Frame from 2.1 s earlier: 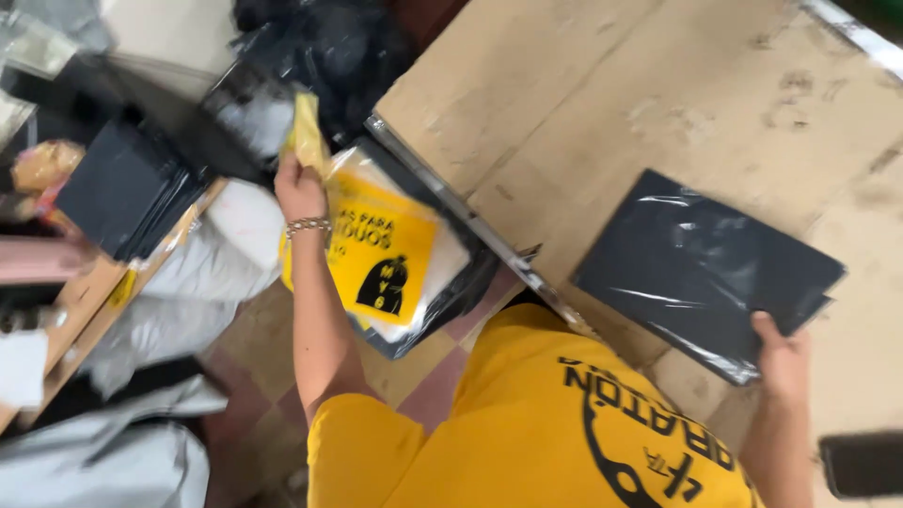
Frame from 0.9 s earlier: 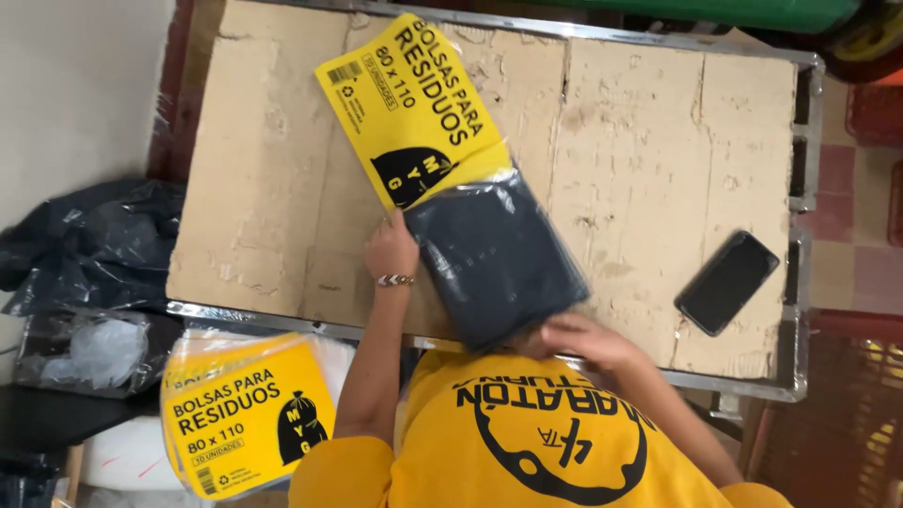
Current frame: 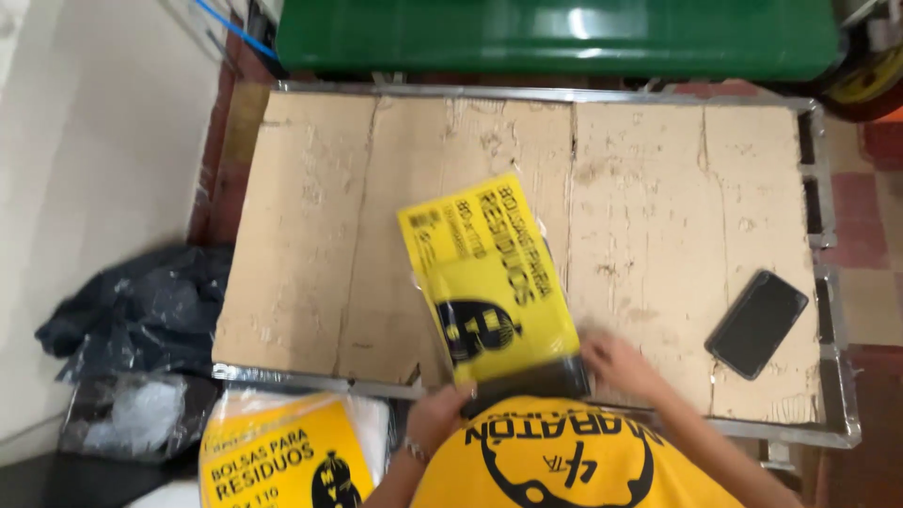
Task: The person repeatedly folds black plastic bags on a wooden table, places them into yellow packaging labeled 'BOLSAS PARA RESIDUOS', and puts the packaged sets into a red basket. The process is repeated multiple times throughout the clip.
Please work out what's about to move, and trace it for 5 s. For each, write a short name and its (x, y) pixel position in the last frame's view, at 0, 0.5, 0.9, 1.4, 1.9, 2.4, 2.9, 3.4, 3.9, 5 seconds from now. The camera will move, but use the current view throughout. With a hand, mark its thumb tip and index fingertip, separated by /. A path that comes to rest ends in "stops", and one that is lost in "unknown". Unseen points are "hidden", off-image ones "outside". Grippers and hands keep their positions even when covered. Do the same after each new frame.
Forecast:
black plastic garbage bags: (511, 353) (517, 321) (530, 385) hidden hidden hidden hidden hidden hidden hidden
yellow printed packaging bag: (487, 282) (514, 235) (519, 297) (539, 257) (702, 371) outside outside hidden hidden hidden
black plastic garbage bags: hidden hidden hidden hidden outside outside outside outside outside (557, 277)
left hand: (472, 402)/(477, 386) (453, 324)/(450, 302) (470, 381)/(474, 376) (496, 364)/(509, 356) (472, 345)/(475, 329) (549, 354)/(556, 353) (545, 359)/(549, 359) (526, 243)/(526, 248) (479, 86)/(486, 96) (383, 246)/(382, 237)
right hand: (577, 348)/(576, 366) (581, 312)/(583, 325) (593, 381)/(578, 374) (575, 363)/(547, 374) (725, 387)/(662, 390) outside outside (643, 352)/(642, 345) (575, 333)/(575, 326) (673, 425)/(673, 420)

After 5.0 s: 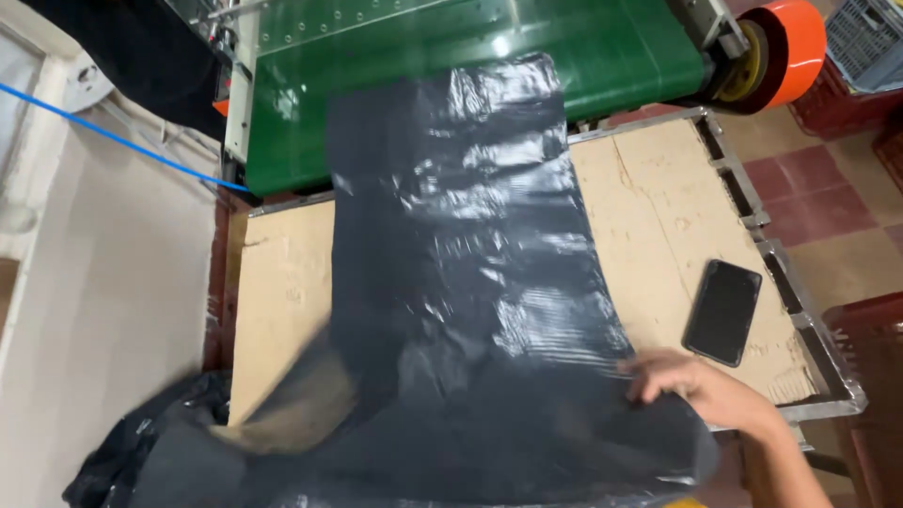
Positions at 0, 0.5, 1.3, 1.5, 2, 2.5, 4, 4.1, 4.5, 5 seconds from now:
black plastic garbage bags: (459, 296) (468, 219) (465, 262) (465, 268) (467, 263) (462, 250) (460, 278) (455, 282) (476, 296) (441, 295)
left hand: (341, 313)/(346, 307) (358, 228)/(325, 209) (352, 412)/(348, 415) (358, 410)/(355, 415) (357, 417)/(355, 428) (475, 310)/(456, 273) (362, 253)/(357, 257) (313, 242)/(338, 249) (355, 245)/(350, 229) (325, 292)/(327, 290)
right hand: (644, 414)/(647, 410) (609, 216)/(621, 214) (640, 378)/(650, 366) (630, 371)/(645, 361) (657, 366)/(663, 367) (510, 314)/(509, 273) (563, 199)/(568, 190) (565, 208)/(564, 198) (575, 190)/(560, 176) (609, 225)/(608, 229)

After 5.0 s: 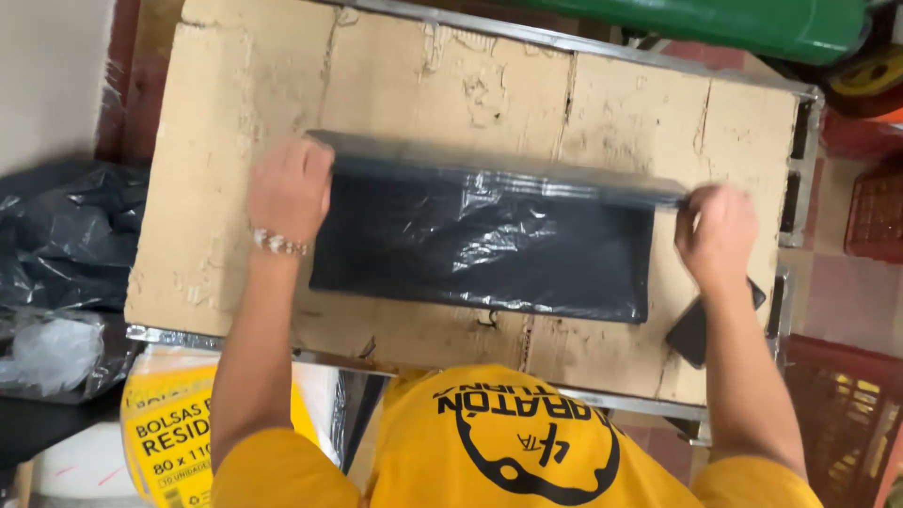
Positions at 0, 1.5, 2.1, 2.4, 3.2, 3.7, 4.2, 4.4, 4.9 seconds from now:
yellow printed packaging bag: (190, 437) (190, 437) (190, 437) (190, 437) (190, 437) (216, 445) (162, 442) (73, 386) (341, 146)
black plastic garbage bags: (483, 233) (501, 251) (522, 300) (561, 262) (536, 248) (527, 247) (526, 253) (527, 266) (540, 329)
left hand: (318, 163)/(322, 163) (390, 314)/(394, 278) (474, 233)/(482, 269) (481, 252)/(470, 251) (389, 360)/(390, 348) (305, 405)/(280, 409) (157, 467)/(163, 466) (94, 409)/(91, 415) (425, 211)/(428, 201)
right hand: (692, 210)/(691, 216) (498, 278)/(529, 229) (519, 356)/(507, 358) (548, 343)/(550, 338) (588, 239)/(597, 222) (576, 250)/(580, 242) (581, 261)/(583, 250) (579, 282)/(581, 261) (604, 328)/(602, 323)

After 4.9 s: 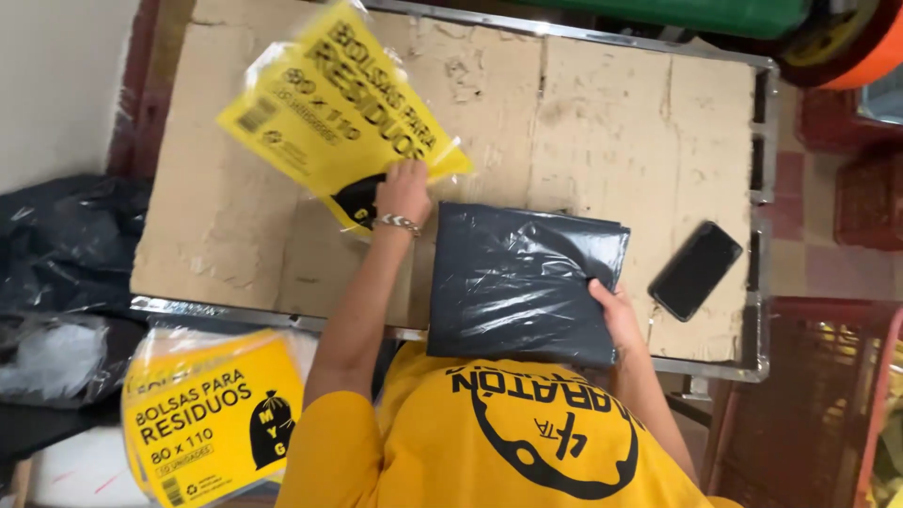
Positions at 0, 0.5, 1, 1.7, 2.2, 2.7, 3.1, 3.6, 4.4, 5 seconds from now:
yellow printed packaging bag: (339, 120) (375, 131) (372, 123) (428, 203) (473, 168) (493, 215) outside outside hidden hidden
black plastic garbage bags: (528, 285) (525, 260) (454, 256) (464, 305) hidden hidden hidden hidden hidden hidden
left hand: (417, 182)/(419, 173) (407, 207)/(406, 190) (369, 236)/(362, 214) (397, 313)/(405, 293) (433, 268)/(440, 261) (465, 320)/(474, 308) (477, 277)/(483, 285) (508, 297)/(503, 302) (434, 241)/(441, 234) (436, 238)/(445, 237)
right hand: (587, 278)/(585, 275) (583, 258)/(581, 258) (486, 311)/(491, 310) (519, 266)/(521, 270) (551, 247)/(546, 252) (525, 255)/(510, 257) outside outside (558, 224)/(576, 200) (568, 221)/(577, 202)

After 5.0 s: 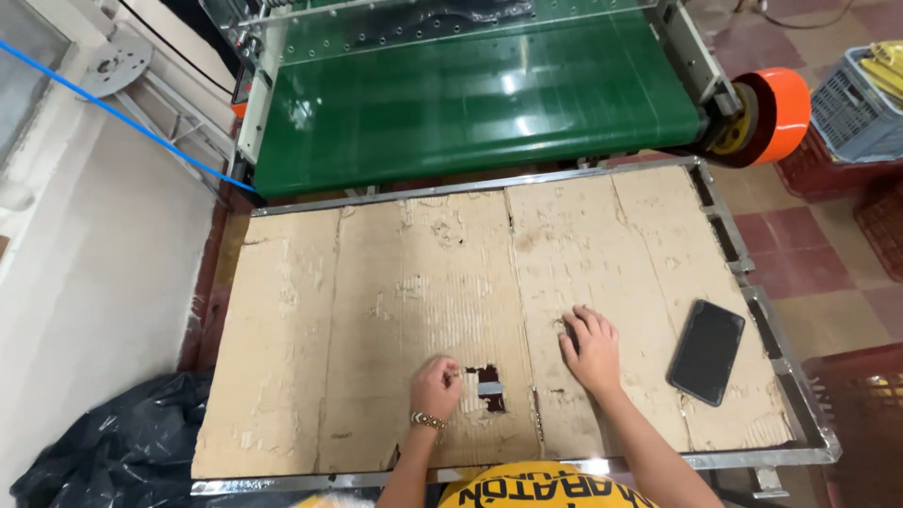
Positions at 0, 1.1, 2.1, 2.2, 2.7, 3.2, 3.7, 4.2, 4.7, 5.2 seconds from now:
black plastic garbage bags: (440, 20) (440, 20) (440, 20) (440, 20) (445, 98) (429, 227) (400, 338) (446, 278) (453, 277) (462, 274)
left hand: (450, 376)/(457, 374) (460, 379)/(457, 387) (455, 196)/(464, 208) (451, 189)/(461, 200) (415, 211)/(429, 208) (395, 419)/(375, 399) (320, 232)/(331, 234) (343, 385)/(326, 405) (334, 430)/(331, 447) (494, 298)/(476, 263)
right hand: (561, 336)/(565, 317) (564, 343)/(567, 325) (561, 337)/(566, 316) (561, 336)/(566, 315) (562, 337)/(567, 315) (576, 314)/(622, 280) (652, 406)/(643, 391) (614, 347)/(626, 333) (634, 401)/(641, 375) (565, 239)/(584, 207)

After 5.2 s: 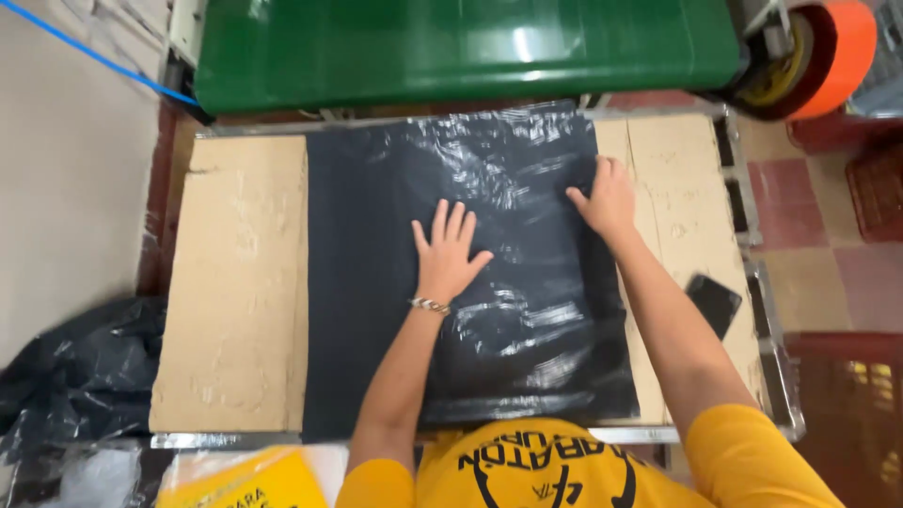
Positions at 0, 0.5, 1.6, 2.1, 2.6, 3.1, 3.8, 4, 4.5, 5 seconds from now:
black plastic garbage bags: (466, 268) (451, 241) (428, 278) (433, 276) (441, 324) (469, 336) (502, 357) (517, 356) (510, 388) (511, 323)
left hand: (487, 258)/(470, 217) (457, 210)/(452, 191) (403, 225)/(396, 193) (325, 205)/(320, 196) (386, 384)/(358, 365) (403, 349)/(370, 316) (382, 356)/(338, 315) (375, 386)/(369, 359) (422, 329)/(436, 335) (418, 312)/(413, 324)
right hand: (571, 193)/(599, 158) (554, 148)/(570, 136) (498, 224)/(501, 188) (583, 179)/(586, 169) (579, 360)/(579, 342) (522, 329)/(542, 278) (551, 277)/(588, 236) (462, 356)/(474, 302) (480, 406)/(474, 399) (529, 354)/(530, 348)

